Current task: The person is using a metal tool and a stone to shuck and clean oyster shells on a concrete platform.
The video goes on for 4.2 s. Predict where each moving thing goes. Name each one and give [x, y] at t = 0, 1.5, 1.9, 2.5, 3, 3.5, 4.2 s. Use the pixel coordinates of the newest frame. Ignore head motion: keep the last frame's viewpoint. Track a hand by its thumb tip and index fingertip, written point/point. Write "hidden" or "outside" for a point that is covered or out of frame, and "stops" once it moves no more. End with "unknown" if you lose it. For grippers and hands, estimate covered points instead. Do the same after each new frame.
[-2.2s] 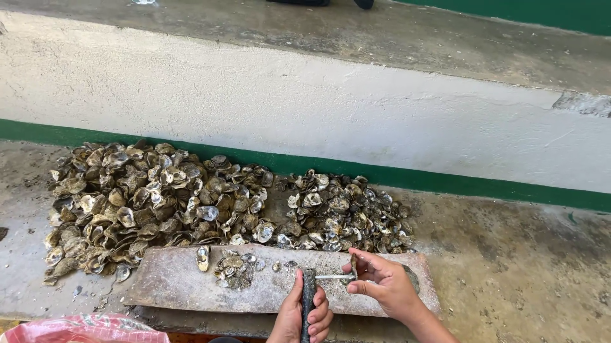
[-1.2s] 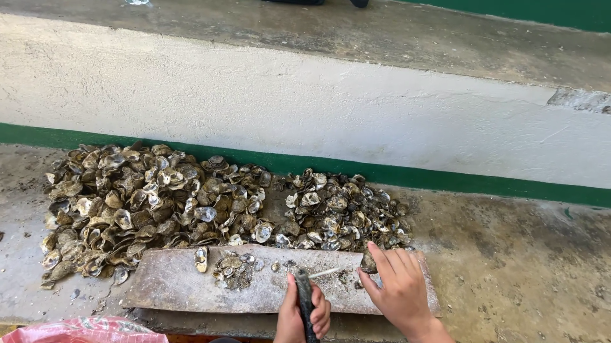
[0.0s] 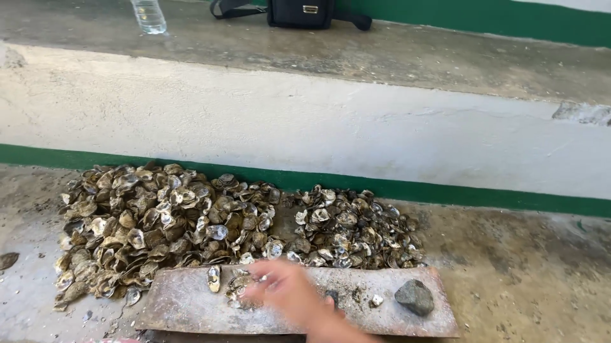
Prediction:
dark-handled metal spike tool: [331, 300] [332, 304] [336, 303] [337, 312] [336, 323] [336, 305] [343, 316]
gray stone: [414, 297] [407, 290] [404, 290] [364, 278] [345, 289] [406, 291] [410, 289]
left hand: [329, 299]/[340, 313] [334, 310]/[339, 305] [339, 310]/[337, 300] [345, 326]/[339, 297] [347, 331]/[342, 312] [339, 307]/[336, 322] [345, 318]/[335, 311]
right hand: [254, 286]/[252, 269] [404, 287]/[416, 265] [394, 302]/[409, 267] [350, 305]/[358, 263] [336, 308]/[338, 272] [393, 297]/[406, 269] [349, 311]/[343, 284]

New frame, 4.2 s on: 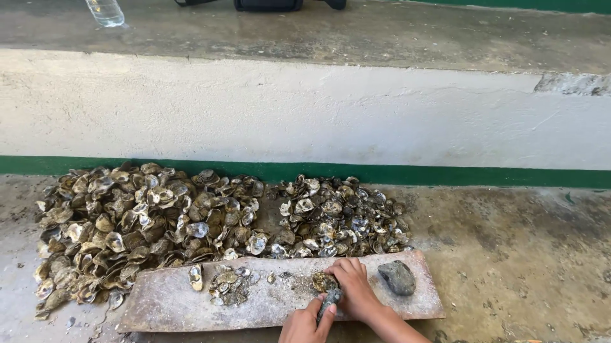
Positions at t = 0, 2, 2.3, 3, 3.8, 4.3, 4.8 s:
dark-handled metal spike tool: [328, 304] hidden [293, 279] [315, 288] [319, 293] [321, 303] [323, 296]
gray stone: [397, 277] [397, 277] [397, 277] [394, 274] [317, 260] [306, 273] [328, 269]
pale oyster shell: hidden [287, 203] [298, 237] [303, 285] stops
right hand: [335, 298]/[327, 272] [298, 212]/[288, 194] [301, 254]/[296, 226] [391, 289]/[402, 256] [319, 286]/[309, 245] [314, 296]/[300, 262] [326, 283]/[321, 252]

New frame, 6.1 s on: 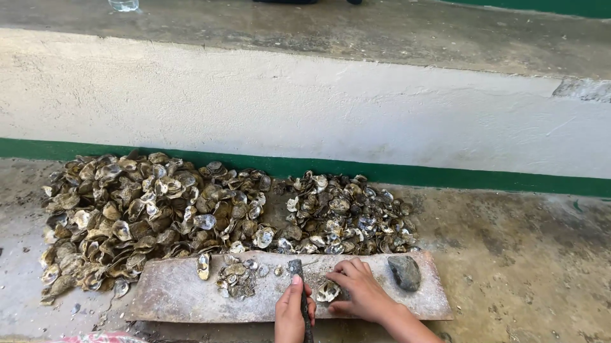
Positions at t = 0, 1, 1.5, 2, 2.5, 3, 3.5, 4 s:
dark-handled metal spike tool: [299, 283] [335, 295] [337, 301] [341, 300] [324, 299] [329, 306] [326, 300] [317, 300]
pale oyster shell: [328, 291] [358, 277] [354, 282] [351, 288] [359, 268] [380, 261] [374, 271] [376, 261]
left hand: [296, 279]/[310, 293] [335, 299]/[339, 315] [341, 303]/[344, 304] [341, 298]/[344, 312] [319, 291]/[335, 301] [321, 297]/[342, 308] [319, 287]/[340, 302] [310, 290]/[333, 296]
right hand: [331, 311]/[326, 270] [350, 289]/[358, 259] [354, 293]/[353, 268] [353, 297]/[350, 276] [349, 280]/[359, 257] [400, 263]/[368, 254] [387, 279]/[366, 259] [393, 255]/[362, 264]

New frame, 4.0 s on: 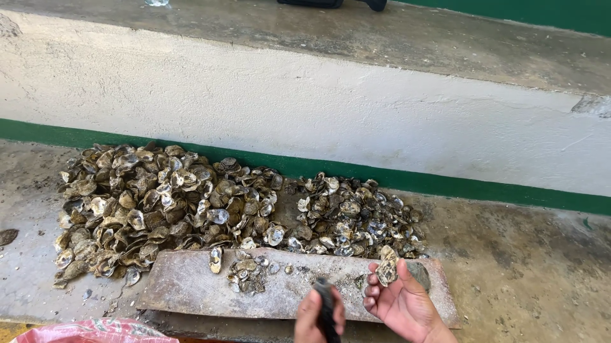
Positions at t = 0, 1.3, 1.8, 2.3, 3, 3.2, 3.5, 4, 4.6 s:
dark-handled metal spike tool: [325, 302] hidden hidden [317, 285] [318, 295] [319, 296] [321, 300] [322, 299] [319, 307]
gray stone: [417, 277] [417, 277] [417, 277] [417, 277] [405, 268] [405, 267] [403, 266] [349, 274] [326, 277]
small round oyster shell: hidden hidden hidden [344, 246] [327, 281] [327, 281] [327, 281] [327, 281] hidden
right hand: [404, 262]/[372, 269] [333, 273]/[327, 271] [340, 208]/[339, 194] [340, 247]/[342, 241] [397, 283]/[415, 254] [395, 275]/[414, 252] [395, 274]/[407, 251] [345, 296]/[348, 264] [328, 298]/[318, 268]

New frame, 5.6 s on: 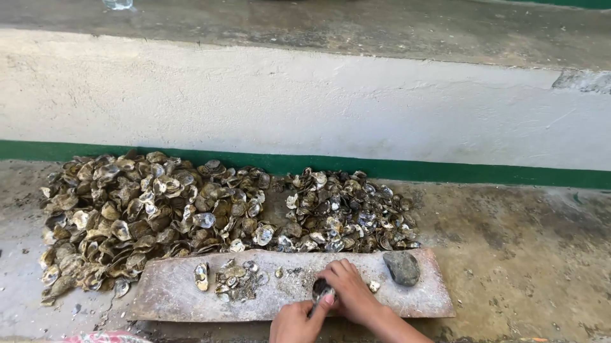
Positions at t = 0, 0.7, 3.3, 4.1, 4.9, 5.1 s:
dark-handled metal spike tool: [320, 299] [310, 287] hidden [318, 286] [308, 289] [307, 289]
dark and white oyster shell: hidden hidden [333, 201] [335, 230] [331, 272] [330, 271]
left hand: [325, 290]/[310, 321] [308, 277]/[311, 311] unknown
right hand: [323, 300]/[320, 273] [331, 280]/[340, 275] [334, 213]/[332, 210] [338, 232]/[340, 223] [326, 286]/[331, 259] [325, 282]/[330, 264]

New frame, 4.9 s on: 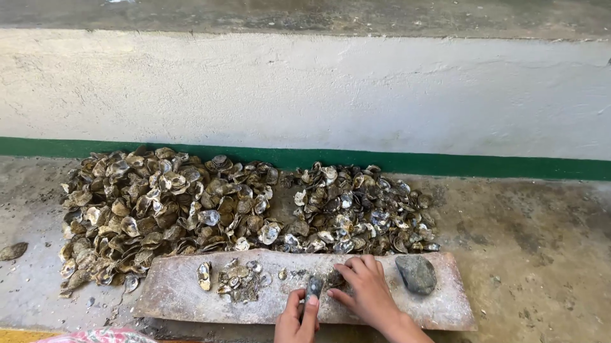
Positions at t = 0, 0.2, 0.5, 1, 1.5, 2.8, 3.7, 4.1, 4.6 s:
dark-handled metal spike tool: [312, 293] [312, 293] [313, 295] [309, 297] [312, 293] [332, 286] [334, 295] [329, 287] [328, 285]
gray stone: [416, 273] [416, 273] [416, 273] [416, 273] hidden [386, 264] [346, 267] [419, 277] [431, 288]
dark and white oyster shell: [336, 278] [336, 277] [337, 281] [338, 278] [340, 287] stops
left hand: [312, 296]/[312, 294] [313, 299]/[312, 298] [315, 300]/[315, 298] [314, 300]/[305, 297] [314, 296]/[311, 291] [337, 300]/[320, 273] [341, 302]/[332, 292] [344, 270]/[330, 301] [346, 269]/[330, 291]
right hand: [330, 293]/[337, 264] [329, 289]/[336, 269] [332, 288]/[337, 271] [342, 263]/[348, 273] [388, 253]/[391, 240] [384, 270]/[394, 244] [342, 285]/[335, 251] [407, 283]/[414, 255] [342, 308]/[354, 272]

